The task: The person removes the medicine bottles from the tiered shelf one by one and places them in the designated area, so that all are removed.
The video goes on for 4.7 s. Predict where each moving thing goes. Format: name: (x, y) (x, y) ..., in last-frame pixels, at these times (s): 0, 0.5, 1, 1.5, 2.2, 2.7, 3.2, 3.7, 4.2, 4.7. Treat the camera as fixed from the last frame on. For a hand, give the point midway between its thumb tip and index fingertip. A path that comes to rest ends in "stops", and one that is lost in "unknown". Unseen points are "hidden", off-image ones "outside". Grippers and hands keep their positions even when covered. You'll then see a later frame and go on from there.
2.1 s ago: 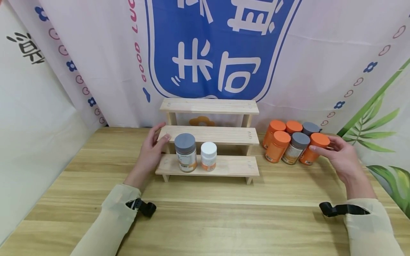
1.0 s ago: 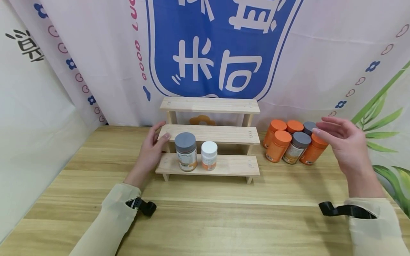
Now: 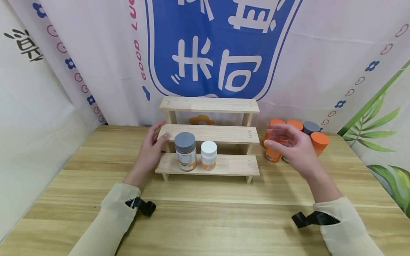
small white bottle with orange label: (209, 156) (209, 156) (209, 156) (209, 156) (212, 156) (229, 156) (245, 157) (269, 154) (278, 162) (280, 164)
right hand: (262, 134) (250, 141) (236, 144) (208, 150) (201, 153) (218, 152) (235, 152) (258, 150) (267, 156) (270, 159)

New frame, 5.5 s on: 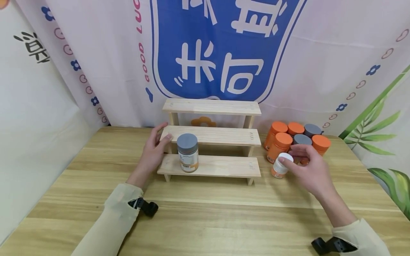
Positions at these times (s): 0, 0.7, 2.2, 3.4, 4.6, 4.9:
gray-capped bottle with white label: (188, 153) (188, 153) (188, 153) (192, 154) (238, 145) (252, 143)
right hand: (279, 152) (235, 145) (185, 149) (183, 147) (230, 137) (244, 135)

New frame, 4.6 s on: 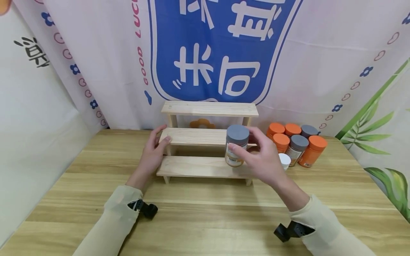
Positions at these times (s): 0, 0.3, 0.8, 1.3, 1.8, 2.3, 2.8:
gray-capped bottle with white label: (236, 146) (250, 144) (276, 142) (299, 144) (312, 153) (306, 164) (300, 164)
right hand: (228, 138) (242, 136) (268, 133) (293, 135) (306, 144) (299, 154) (294, 156)

